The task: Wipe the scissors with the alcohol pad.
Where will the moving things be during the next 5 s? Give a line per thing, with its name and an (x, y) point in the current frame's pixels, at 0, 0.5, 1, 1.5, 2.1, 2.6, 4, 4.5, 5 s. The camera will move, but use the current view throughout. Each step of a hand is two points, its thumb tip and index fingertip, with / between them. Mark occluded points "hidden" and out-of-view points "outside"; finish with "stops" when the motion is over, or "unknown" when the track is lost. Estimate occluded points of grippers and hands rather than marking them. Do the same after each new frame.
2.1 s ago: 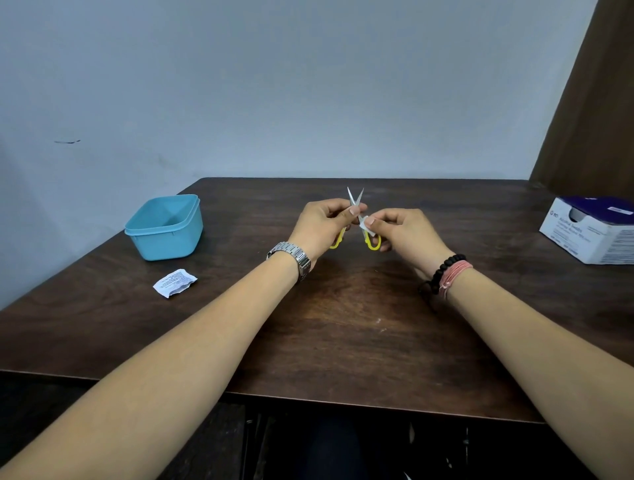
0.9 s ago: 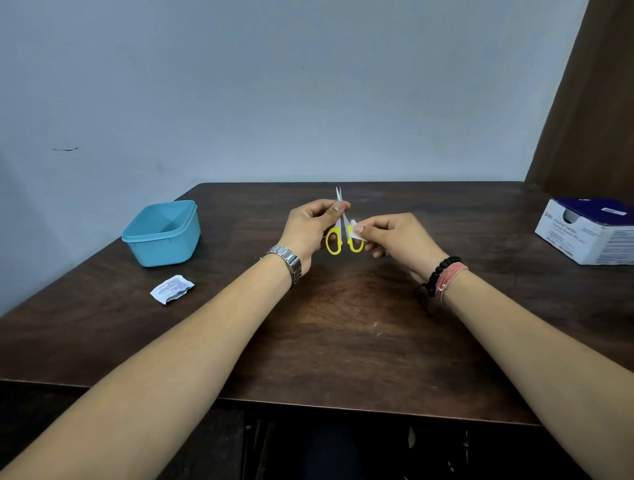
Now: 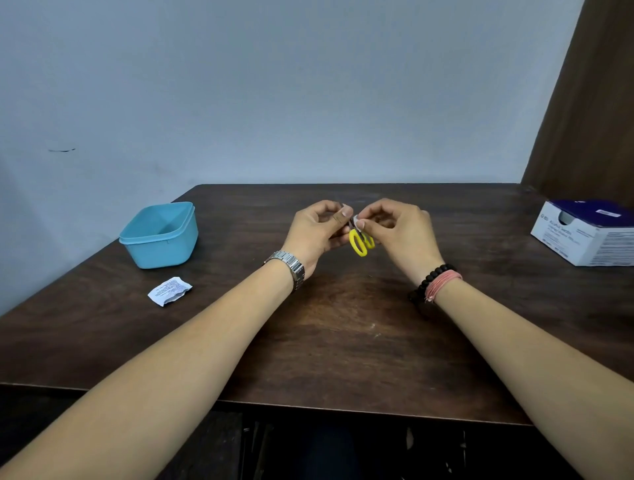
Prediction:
white alcohol pad: (357, 222) (354, 226) (360, 214) (364, 216) (358, 222) (359, 224) (384, 206) (373, 207) (372, 204)
left hand: (349, 210)/(350, 214) (345, 208)/(346, 212) (341, 203)/(342, 206) (364, 225)/(363, 206) (364, 235)/(362, 210) (363, 237)/(353, 205) (364, 232)/(364, 217) (360, 224)/(359, 210) (358, 222)/(355, 211)
right hand: (359, 219)/(360, 221) (358, 222)/(358, 223) (366, 215)/(364, 216) (368, 216)/(367, 216) (366, 224)/(366, 223) (365, 228)/(365, 229) (386, 207)/(387, 206) (377, 213)/(371, 205) (376, 211)/(369, 202)

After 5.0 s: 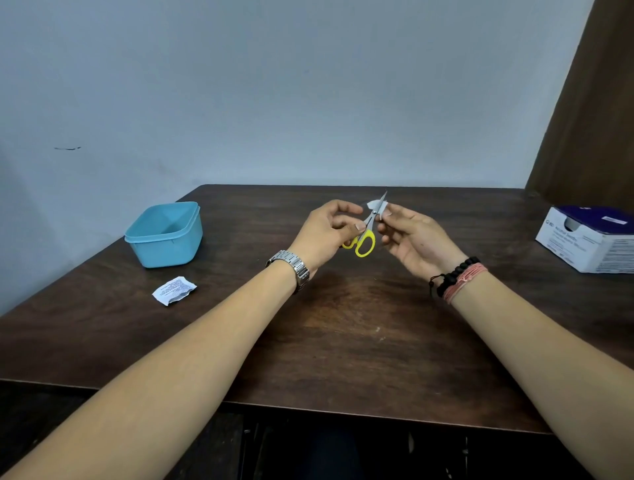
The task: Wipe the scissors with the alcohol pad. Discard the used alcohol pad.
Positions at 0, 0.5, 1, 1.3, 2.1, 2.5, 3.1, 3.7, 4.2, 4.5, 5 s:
yellow-handled small scissors: (369, 227) (371, 229) (370, 230) (370, 231) (367, 232) (358, 230) (343, 226) (294, 206) (165, 206) (174, 226) hidden
white alcohol pad: (377, 207) (385, 201) (378, 211) (380, 211) (378, 210) (359, 226) (357, 229) (350, 239) (350, 241) stops
left hand: (363, 225)/(360, 213) (364, 228)/(364, 217) (363, 228)/(362, 216) (362, 228)/(362, 217) (364, 231)/(365, 219) (356, 223)/(360, 213) (336, 223)/(346, 215) (286, 200)/(299, 194) (154, 195)/(167, 195) (174, 219)/(179, 219) (183, 236)/(187, 238)
right hand: (381, 214)/(374, 205) (386, 209)/(380, 198) (379, 219)/(369, 208) (381, 218)/(374, 206) (386, 208)/(383, 205) (366, 226)/(364, 226) (365, 229)/(360, 230) (361, 237)/(356, 236) (356, 240)/(349, 242) (357, 240)/(350, 242) (352, 247)/(354, 224)

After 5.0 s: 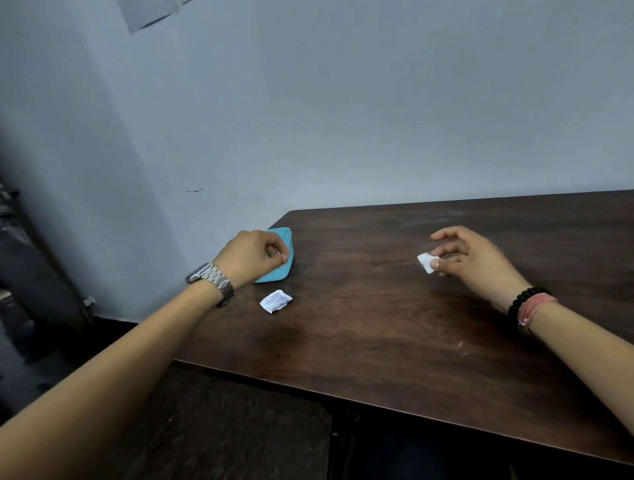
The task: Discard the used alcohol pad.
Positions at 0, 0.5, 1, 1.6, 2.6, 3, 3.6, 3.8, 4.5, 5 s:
white printed pad wrapper: (275, 301) (287, 292) (373, 253) (433, 245) (432, 250) (425, 248) (429, 242) (432, 244) (435, 242) (432, 249)
left hand: (282, 257)/(285, 258) (287, 291)/(282, 292) (359, 249)/(367, 247) (428, 251)/(430, 245) (429, 251)/(428, 243) (419, 250)/(421, 243) (435, 246)/(432, 239) (430, 246)/(431, 242) (430, 250)/(427, 248) (432, 250)/(431, 243)
right hand: (430, 264)/(431, 242) (433, 266)/(433, 247) (430, 248)/(424, 244) (438, 245)/(445, 231) (434, 252)/(435, 247) (441, 258)/(431, 249) (439, 244)/(437, 247) (438, 241)/(442, 237) (436, 249)/(438, 240) (436, 253)/(437, 249)

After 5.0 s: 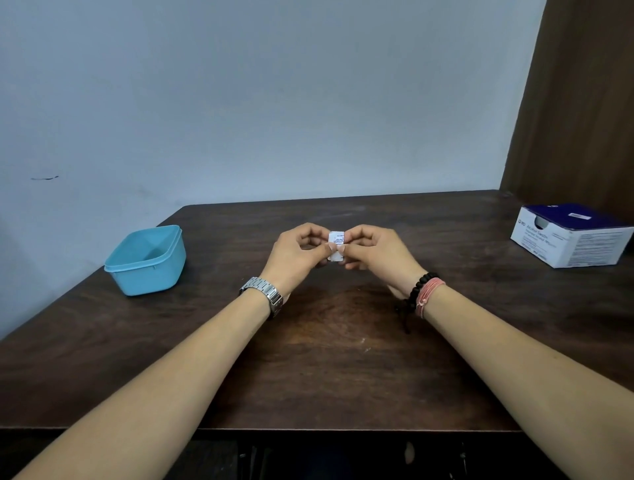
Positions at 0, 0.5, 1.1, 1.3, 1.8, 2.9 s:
white printed pad wrapper: (336, 244) (330, 244) (335, 231) (334, 233) (337, 235) hidden
left hand: (336, 246)/(334, 239) (329, 247)/(326, 239) (337, 238)/(340, 227) (339, 238)/(339, 229) (337, 240)/(332, 227) outside
right hand: (340, 248)/(341, 245) (341, 247)/(331, 234) (341, 238)/(342, 237) (338, 239)/(344, 237) (339, 241)/(345, 238) outside

